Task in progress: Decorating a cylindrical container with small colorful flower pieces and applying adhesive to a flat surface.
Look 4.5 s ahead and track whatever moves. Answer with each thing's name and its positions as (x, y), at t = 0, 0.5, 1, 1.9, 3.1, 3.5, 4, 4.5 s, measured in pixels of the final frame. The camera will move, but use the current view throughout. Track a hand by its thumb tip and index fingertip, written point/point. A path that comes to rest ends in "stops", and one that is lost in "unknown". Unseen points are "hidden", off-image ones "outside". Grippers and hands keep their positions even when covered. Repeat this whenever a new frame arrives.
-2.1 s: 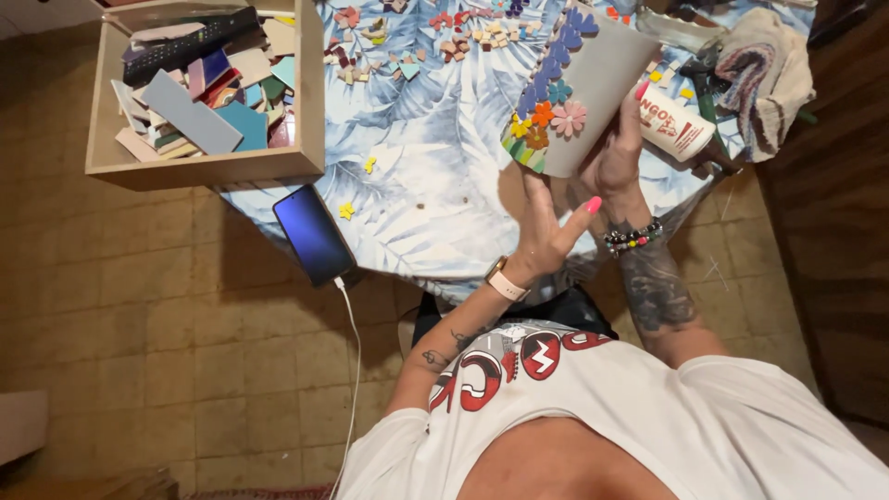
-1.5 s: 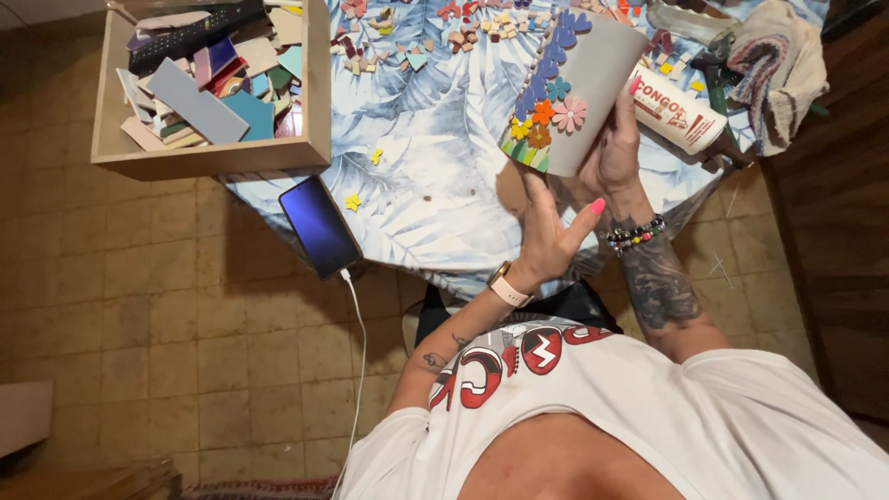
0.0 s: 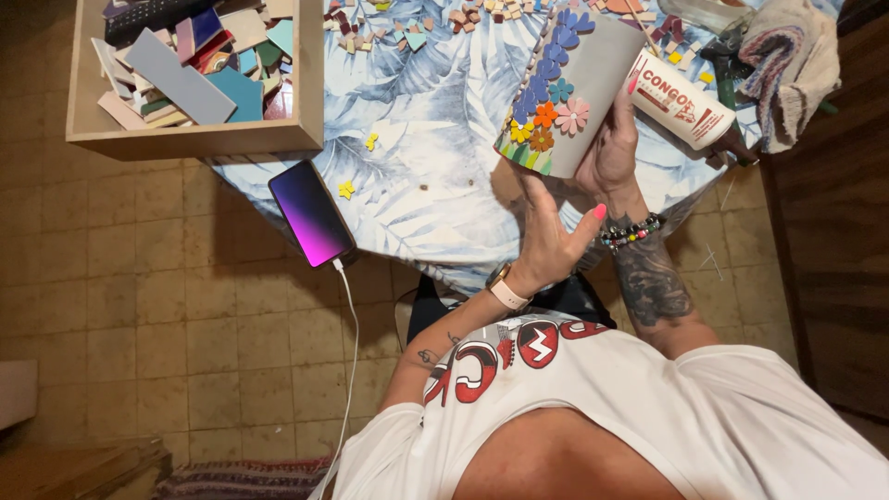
gray cylindrical container with flower mosaic: (569, 93) (567, 96) (561, 95) (445, 91) (356, 35) (350, 41) stops
white glue bottle with red lettering: (681, 104) (681, 104) (681, 104) (681, 104) (681, 104) (681, 104) (672, 94) (664, 83)
left hand: (601, 209)/(526, 149) (598, 213)/(523, 162) (537, 226)/(476, 159) (375, 58)/(448, 78) (310, 51)/(300, 41) (320, 64)/(307, 54) (391, 151)/(356, 106) (563, 199)/(572, 157)
right hand: (622, 85)/(580, 60) (620, 86)/(569, 68) (619, 88)/(572, 69) (501, 140)/(438, 82) (390, 87)/(342, 26) (393, 95)/(345, 21) (494, 59)/outside (660, 101)/(692, 68)

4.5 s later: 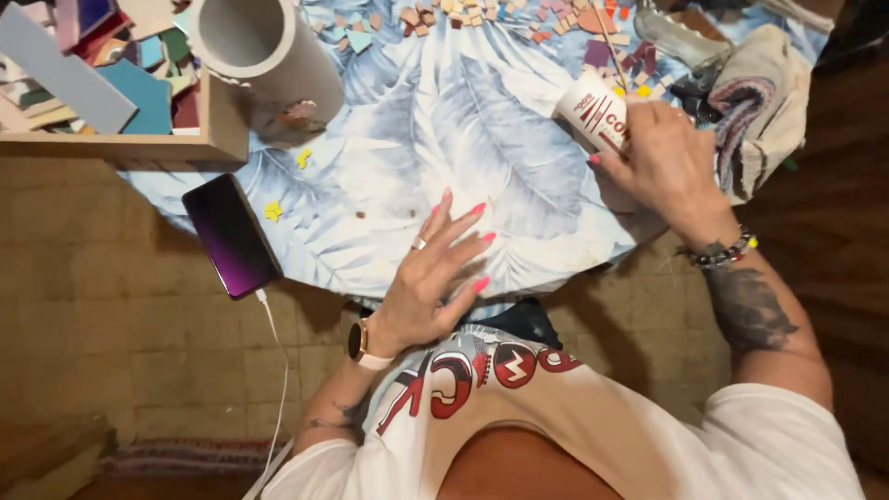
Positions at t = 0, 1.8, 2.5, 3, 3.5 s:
left hand: (483, 270)/(490, 236) (415, 236)/(406, 249) (386, 240)/(383, 256) (369, 244)/(378, 247) (394, 247)/(400, 259)
right hand: (606, 148)/(642, 118) (673, 60)/(671, 47) (511, 81)/(524, 87) unknown

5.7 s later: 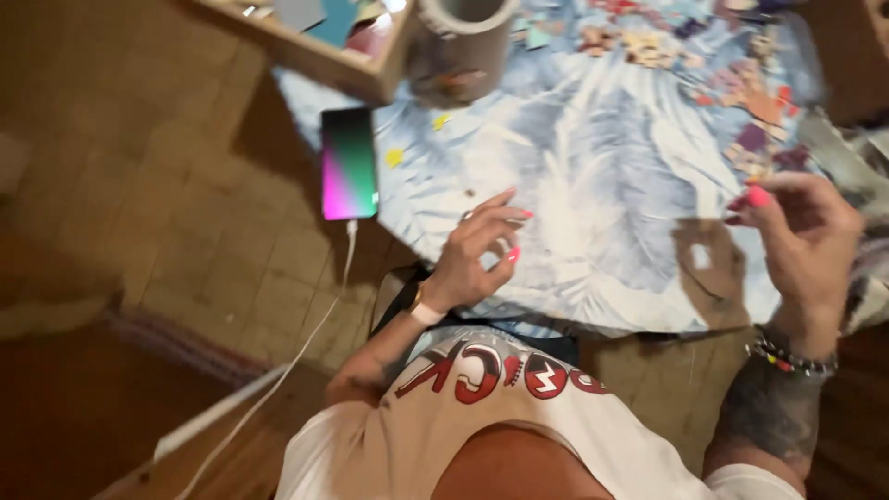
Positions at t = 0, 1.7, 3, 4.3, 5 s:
square white sheet with peach coating: hidden (711, 226) (580, 198) stops
left hand: (519, 255)/(515, 250) (496, 326)/(495, 331) (470, 221)/(485, 205) (465, 216)/(478, 206) (509, 302)/(512, 283)
right hand: (743, 189)/(755, 175) (811, 239)/(788, 230) (628, 94)/(633, 90) (628, 9)/(643, 10) (534, 272)/(547, 263)

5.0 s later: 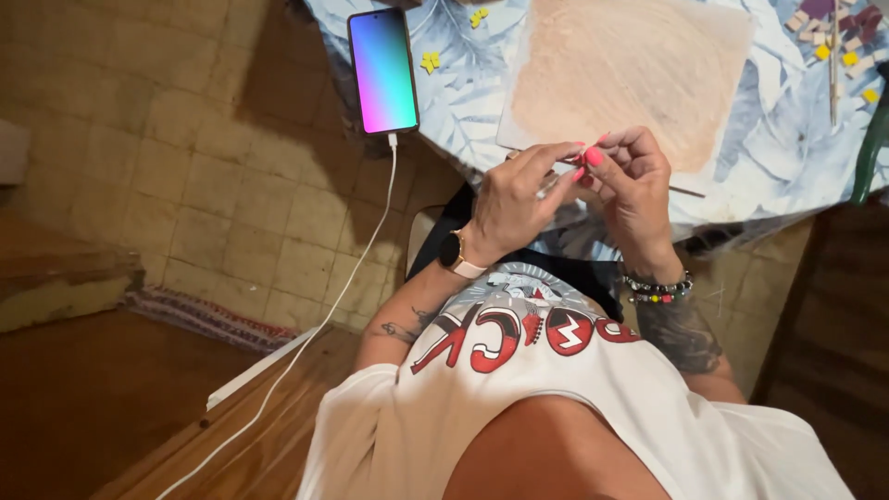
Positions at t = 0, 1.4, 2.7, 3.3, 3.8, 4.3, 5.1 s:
small orange-brown tile piece: (583, 164) (602, 160) hidden (602, 141) (591, 138) (599, 152) hidden
left hand: (574, 173)/(579, 149) (585, 195)/(582, 164) (584, 228)/(581, 159) (589, 160)/(588, 108) (582, 145)/(593, 116) (582, 160)/(588, 132) (574, 212)/(567, 148)
right hand: (591, 151)/(603, 142) (617, 149)/(621, 161) (536, 27)/(559, 49) (616, 134)/(626, 151) (593, 135)/(597, 159) (612, 142)/(615, 157) (622, 177)/(623, 162)

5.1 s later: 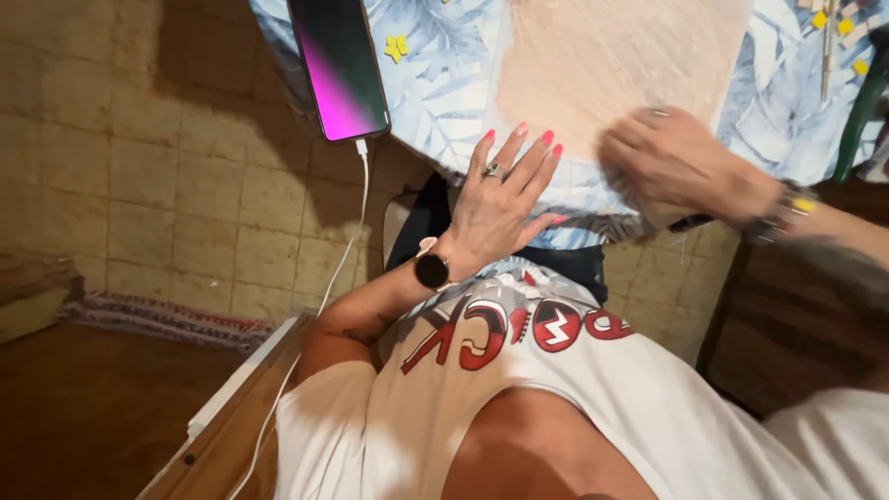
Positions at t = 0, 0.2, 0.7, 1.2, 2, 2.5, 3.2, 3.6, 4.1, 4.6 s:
small orange-brown tile piece: hidden hidden hidden (585, 155) (634, 154) hidden hidden hidden (594, 165) (593, 172)
left hand: (563, 216)/(556, 150) (569, 220)/(561, 152) (565, 226)/(555, 151) (580, 170)/(588, 133) (580, 189)/(574, 141) (566, 210)/(563, 149) (562, 217)/(559, 151) (567, 216)/(563, 154) (587, 178)/(604, 150) (582, 183)/(596, 165)
right hand: (610, 171)/(611, 154) (606, 164)/(611, 150) (609, 157)/(621, 155) (590, 154)/(591, 173) (634, 157)/(653, 144) (522, 24)/(538, 52) (513, 48)/(538, 54) (649, 168)/(647, 158) (599, 162)/(594, 178) (595, 166)/(599, 186)

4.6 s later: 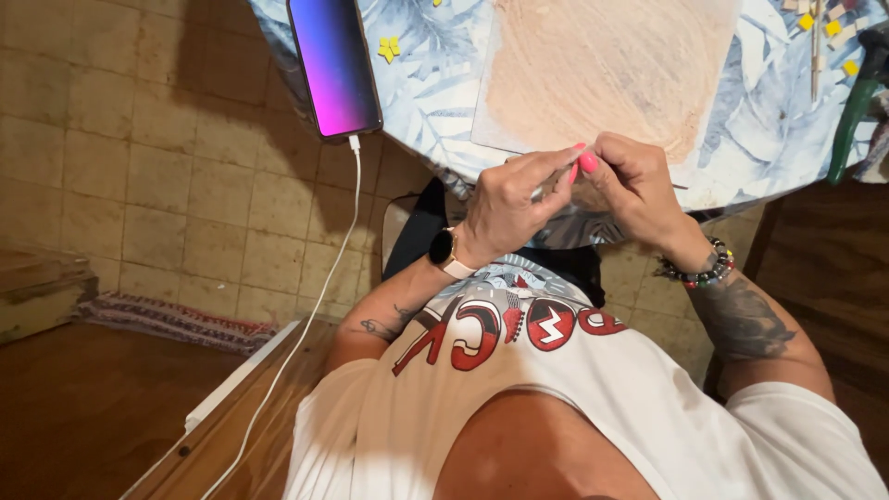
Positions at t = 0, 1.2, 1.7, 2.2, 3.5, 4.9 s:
left hand: (568, 174)/(580, 155) (587, 169)/(596, 152) (605, 168)/(605, 163) (606, 164)/(603, 167) (651, 155)/(637, 148) (584, 138)/(566, 159)
right hand: (583, 158)/(588, 179) (621, 158)/(606, 171) (625, 167)/(617, 178) (622, 171)/(620, 173) (647, 169)/(635, 195) (679, 163)/(656, 173)

